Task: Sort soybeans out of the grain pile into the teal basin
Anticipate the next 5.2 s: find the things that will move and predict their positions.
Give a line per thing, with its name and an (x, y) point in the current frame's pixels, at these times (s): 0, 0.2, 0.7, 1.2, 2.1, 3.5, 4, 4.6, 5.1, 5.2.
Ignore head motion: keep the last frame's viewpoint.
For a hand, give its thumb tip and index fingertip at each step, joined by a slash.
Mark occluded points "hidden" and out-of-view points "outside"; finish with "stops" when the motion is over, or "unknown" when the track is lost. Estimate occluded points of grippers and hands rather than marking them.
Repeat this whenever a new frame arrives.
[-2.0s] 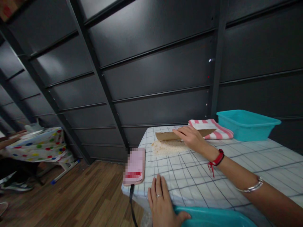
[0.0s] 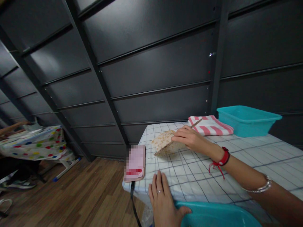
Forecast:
brown cardboard strip: (178, 139) (180, 137) (182, 140) (184, 139) (185, 139) (187, 139) (188, 139) (190, 136) (192, 139) (191, 140)
right hand: (179, 138)/(171, 141) (183, 134)/(174, 136) (187, 135)/(176, 137) (189, 134)/(179, 135) (191, 135)/(180, 136) (193, 133)/(183, 134) (195, 133)/(184, 134) stops

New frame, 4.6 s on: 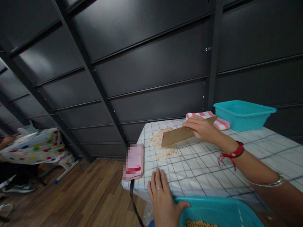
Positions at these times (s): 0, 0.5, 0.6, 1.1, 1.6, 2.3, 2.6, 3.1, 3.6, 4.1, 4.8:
brown cardboard strip: (187, 132) (188, 136) (187, 136) (187, 138) (188, 137) (189, 138) (191, 139) (192, 140) (192, 139) (192, 140) (196, 140)
right hand: (194, 127)/(182, 128) (192, 128)/(183, 129) (192, 128)/(182, 129) (191, 129)/(181, 131) (192, 128)/(182, 130) (193, 129)/(184, 132) (196, 129)/(186, 132) (195, 128)/(186, 131) (196, 128)/(187, 131) (195, 129)/(185, 132) (202, 129)/(192, 131)

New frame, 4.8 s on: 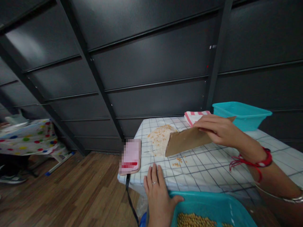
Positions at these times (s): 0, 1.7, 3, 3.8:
brown cardboard strip: (196, 138) hidden (178, 146) (183, 154)

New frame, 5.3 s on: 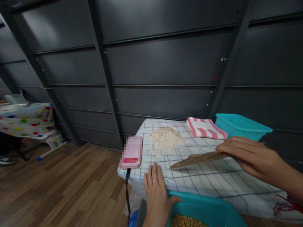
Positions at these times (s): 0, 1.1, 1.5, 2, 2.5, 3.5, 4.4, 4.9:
brown cardboard strip: (215, 156) (188, 141) (182, 138) (179, 138) (178, 147) (170, 132) (178, 139) (181, 140)
right hand: (237, 150)/(219, 151) (187, 139)/(180, 138) (187, 133)/(178, 132) (172, 136)/(167, 135) (170, 145)/(165, 145) (164, 131)/(162, 131) (177, 136)/(172, 137) (179, 138)/(174, 138)

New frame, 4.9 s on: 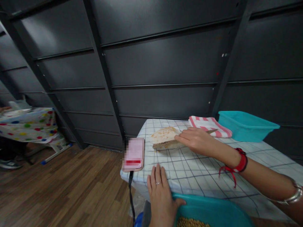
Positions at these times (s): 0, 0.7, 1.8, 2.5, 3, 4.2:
brown cardboard strip: (184, 141) (183, 142) (183, 149) (190, 153) (201, 157) (201, 150)
right hand: (182, 138)/(177, 139) (182, 141)/(176, 142) (179, 148)/(175, 149) (191, 152)/(182, 153) (206, 154)/(195, 157) (206, 145)/(194, 146)

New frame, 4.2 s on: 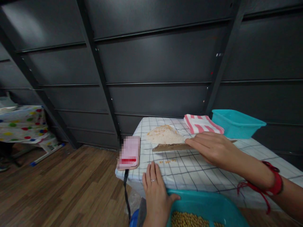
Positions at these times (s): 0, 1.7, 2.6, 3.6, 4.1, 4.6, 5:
brown cardboard strip: (193, 146) (213, 148) (196, 141) (205, 148) (214, 159) (224, 158) (193, 145)
right hand: (198, 142)/(187, 143) (231, 145)/(212, 144) (193, 138)/(185, 138) (202, 144)/(192, 144) (223, 157)/(207, 159) (237, 158)/(219, 160) (191, 147)/(184, 146)

